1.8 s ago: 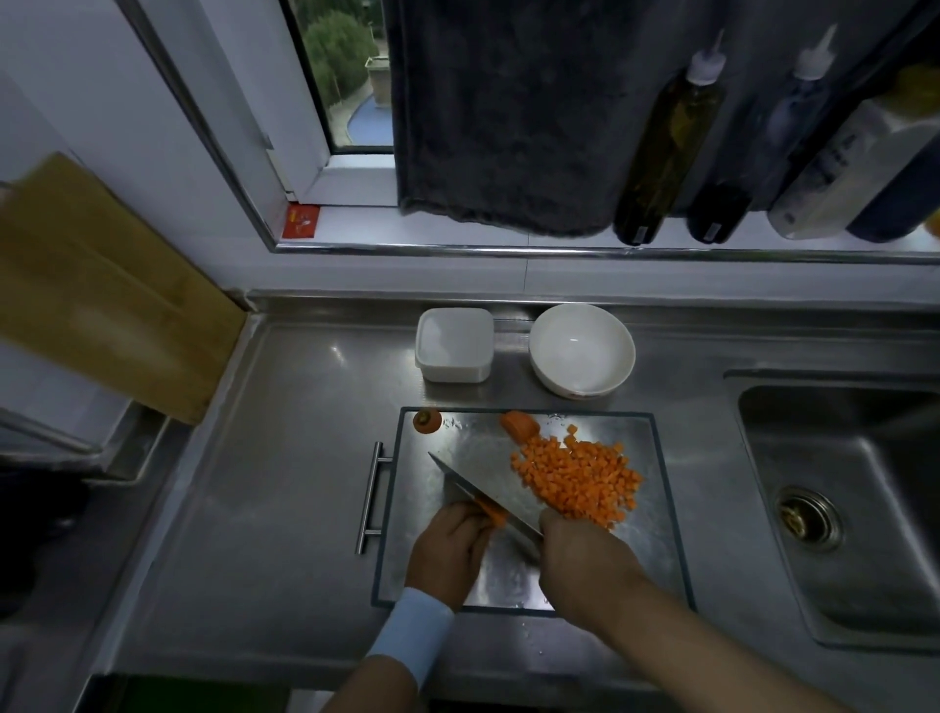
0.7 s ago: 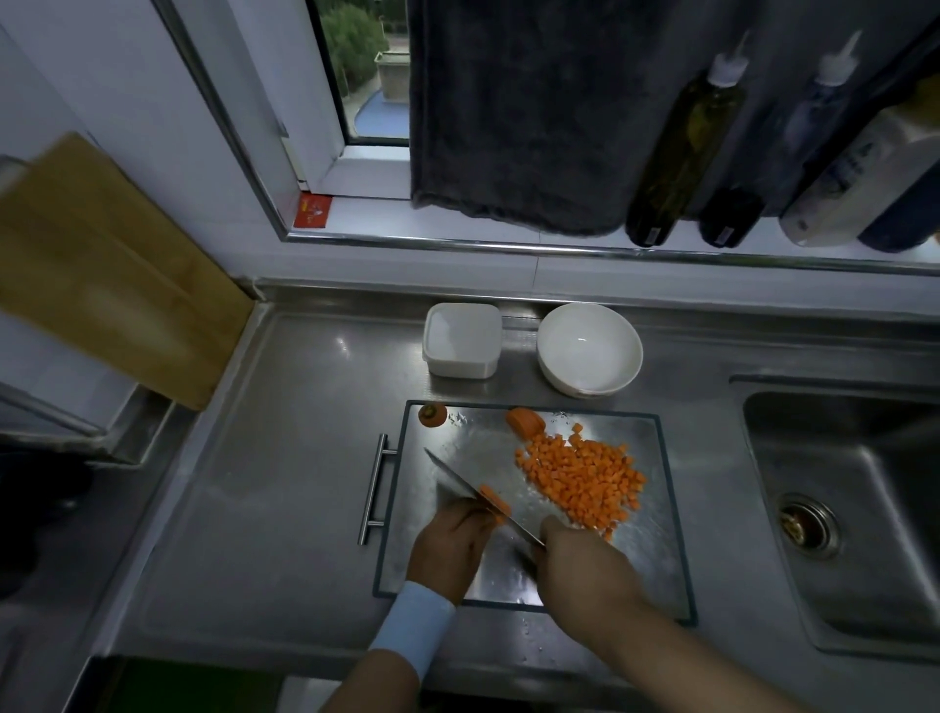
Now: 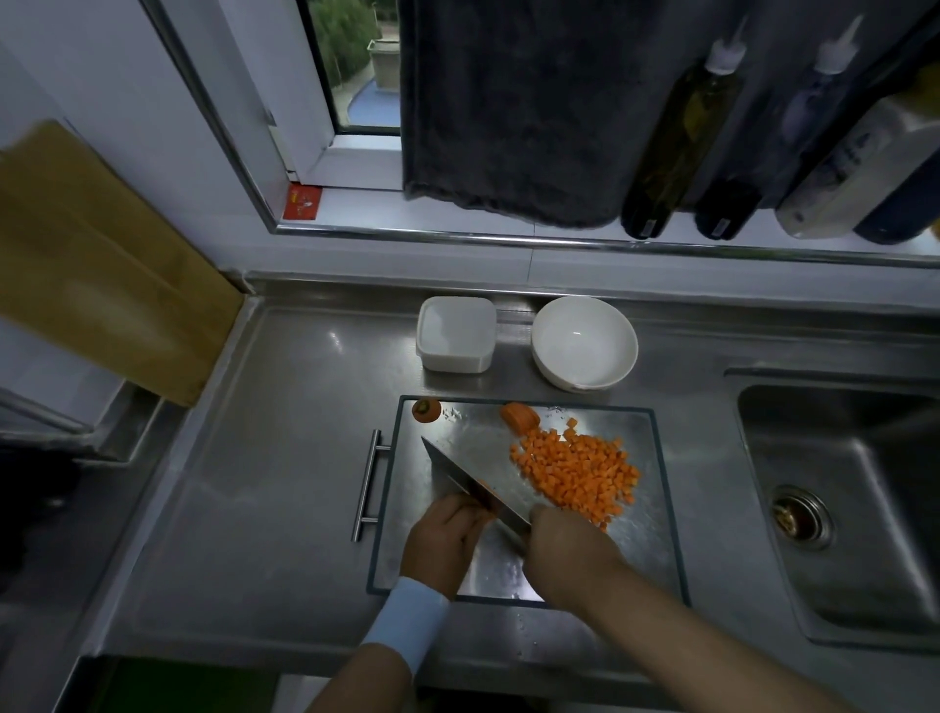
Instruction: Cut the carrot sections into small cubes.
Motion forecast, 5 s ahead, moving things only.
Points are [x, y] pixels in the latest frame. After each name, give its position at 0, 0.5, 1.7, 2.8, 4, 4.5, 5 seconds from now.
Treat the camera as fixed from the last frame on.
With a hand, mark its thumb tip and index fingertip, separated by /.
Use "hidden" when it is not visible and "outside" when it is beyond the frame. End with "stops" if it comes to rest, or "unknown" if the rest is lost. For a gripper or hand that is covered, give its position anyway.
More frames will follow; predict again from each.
steel kitchen cleaver: [486, 497] [482, 493] [513, 482] [507, 495] [499, 510] [481, 489] [493, 517]
left hand: [483, 519]/[487, 514] [483, 517]/[487, 516] [497, 512]/[486, 509] [491, 529]/[496, 524] [497, 529]/[498, 525] [494, 530]/[495, 536] [493, 531]/[500, 524]
right hand: [536, 545]/[529, 542] [527, 537]/[520, 537] [548, 520]/[550, 534] [552, 527]/[556, 539] [566, 553]/[556, 547] [525, 528]/[529, 532] [554, 555]/[549, 545]

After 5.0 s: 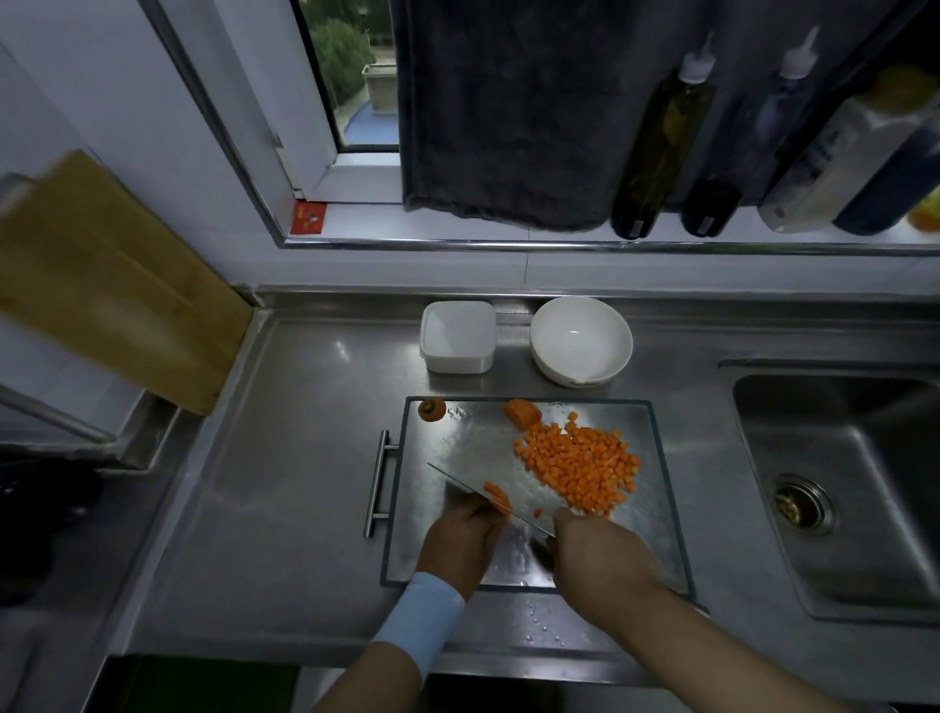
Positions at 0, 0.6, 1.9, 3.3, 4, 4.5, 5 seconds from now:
steel kitchen cleaver: [499, 506] [480, 483] [480, 490] [480, 493] [501, 507] [499, 517] [476, 497]
left hand: [500, 522]/[507, 515] [500, 522]/[504, 519] [497, 521]/[499, 522] [490, 526]/[494, 526] [491, 527]/[490, 519] [484, 531]/[492, 523] [480, 535]/[486, 528]
right hand: [559, 539]/[555, 530] [529, 522]/[527, 522] [529, 532]/[527, 535] [523, 536]/[525, 540] [545, 538]/[554, 555] [550, 551]/[551, 560] [518, 540]/[519, 539]

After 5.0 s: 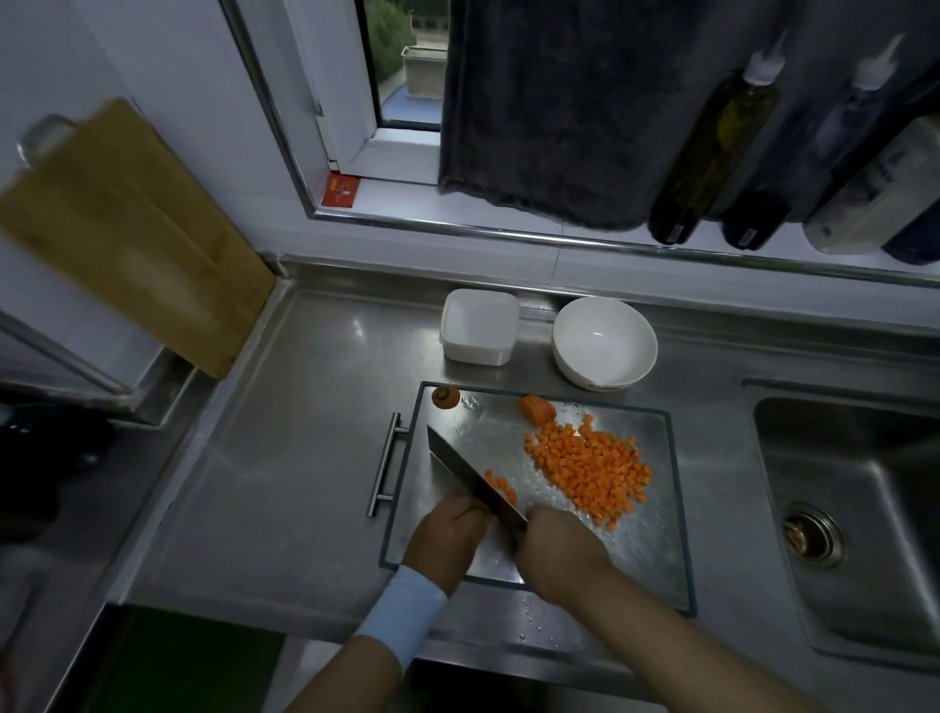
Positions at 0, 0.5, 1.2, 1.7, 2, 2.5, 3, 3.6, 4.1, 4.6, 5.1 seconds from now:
steel kitchen cleaver: [483, 490] [542, 471] [559, 417] [530, 491] [534, 502] [517, 485] [591, 445] [584, 401] [545, 392] [477, 433] [496, 424]
first bunch of carrot slices: [499, 492] [515, 494] [540, 496] [520, 454] [539, 464] [536, 478] hidden hidden hidden hidden hidden
second bunch of carrot slices: [536, 412] [536, 412] [536, 412] [536, 412] [536, 412] [536, 412] [536, 412] [538, 408] [487, 442] [469, 470] [467, 466]
left hand: [483, 528]/[491, 521] [527, 489]/[534, 487] [528, 483]/[540, 482] [481, 449]/[505, 464] [492, 452]/[536, 463] [427, 431]/[463, 417] [513, 409]/[531, 397] [531, 411]/[537, 405] [493, 439]/[480, 446] [474, 477]/[467, 470] [462, 459]/[477, 442]
right hand: [523, 537]/[523, 536] [568, 513]/[582, 533] [579, 466]/[579, 485] [572, 518]/[571, 486] [567, 524]/[566, 495] [548, 522]/[553, 531] [615, 483]/[612, 487] [607, 441]/[599, 439] [572, 431]/[566, 438] [510, 462]/[519, 475] [525, 452]/[529, 463]

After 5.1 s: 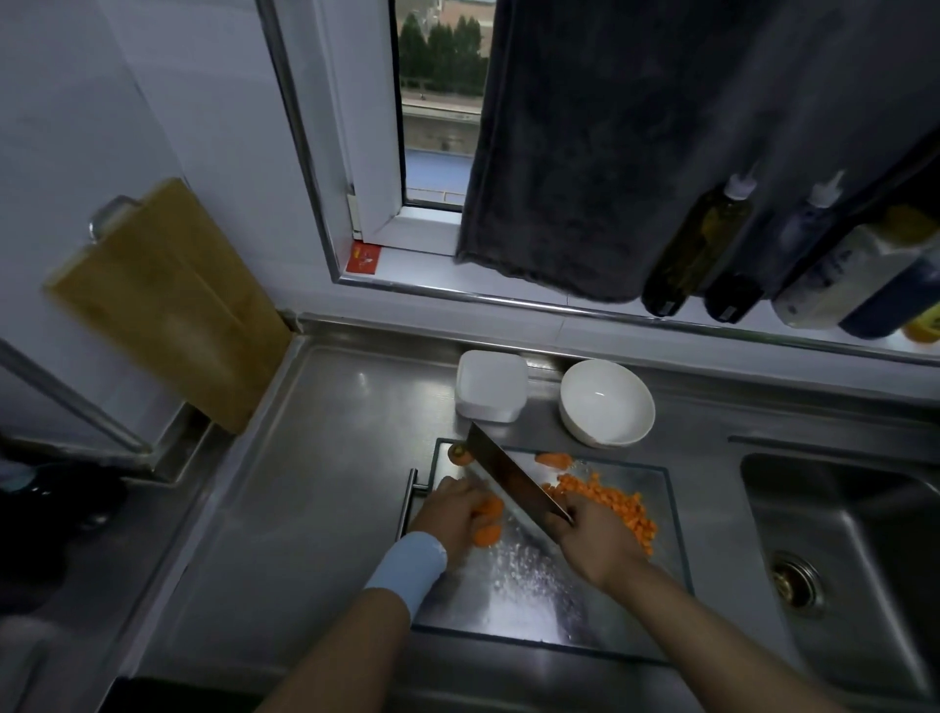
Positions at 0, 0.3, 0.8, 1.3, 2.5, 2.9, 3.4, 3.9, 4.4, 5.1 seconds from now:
steel kitchen cleaver: [519, 484] [506, 497] [502, 508] [503, 531] [490, 543] [490, 536] [481, 524] [490, 534] [482, 538] [480, 531]
second bunch of carrot slices: [486, 523] [490, 529] [484, 535] [485, 540] [486, 545] [486, 545] [483, 542] [485, 542] [484, 542] [477, 542]
left hand: [482, 516]/[495, 499] [494, 531]/[501, 506] [470, 545]/[483, 540] [479, 554]/[485, 549] [481, 555]/[488, 551] [484, 557]/[491, 551] [480, 561]/[487, 551] [474, 569]/[488, 554] stops
right hand: [546, 511]/[551, 522] [540, 523]/[553, 537] [528, 535]/[539, 543] [522, 565]/[544, 581] [539, 596]/[531, 586] [533, 587]/[529, 573] [505, 564]/[506, 567] [510, 574]/[515, 580] [516, 587]/[521, 585] [510, 580]/[512, 579]

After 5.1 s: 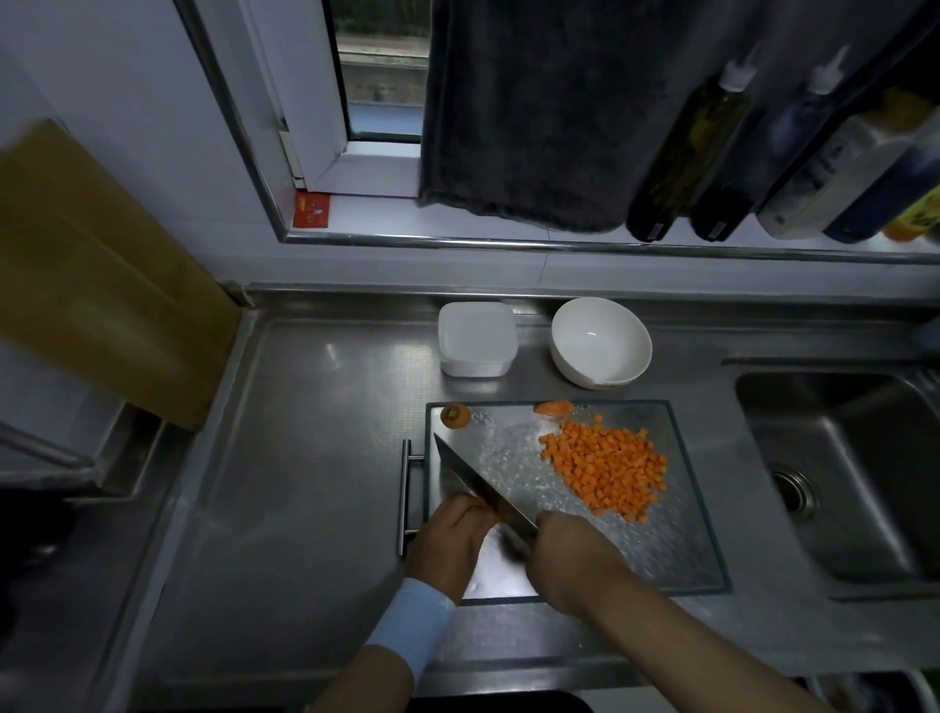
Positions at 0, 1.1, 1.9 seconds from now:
steel kitchen cleaver: [491, 495] [499, 506] [523, 469]
left hand: [486, 534]/[500, 520] [482, 525]/[496, 517] [510, 516]/[510, 484]
right hand: [530, 541]/[531, 539] [534, 554]/[541, 563] [558, 501]/[566, 517]

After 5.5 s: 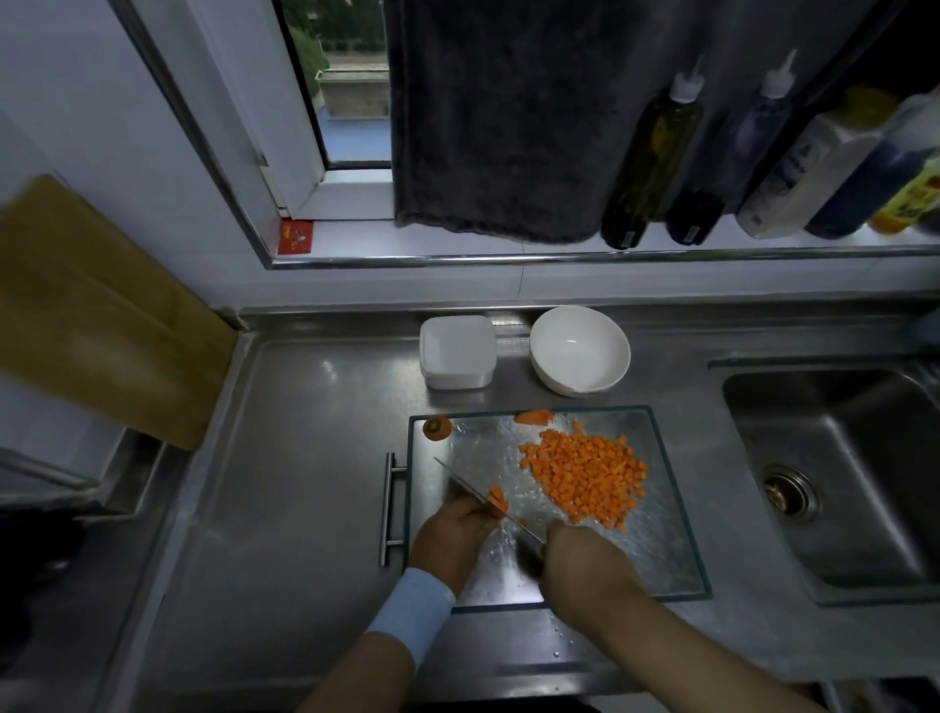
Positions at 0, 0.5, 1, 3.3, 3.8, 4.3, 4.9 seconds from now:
steel kitchen cleaver: hidden [476, 485] [501, 508] [478, 503] [501, 493] [506, 470] [554, 443]
second bunch of carrot slices: hidden [493, 502] [493, 505] hidden [503, 489] [502, 496] [531, 488]

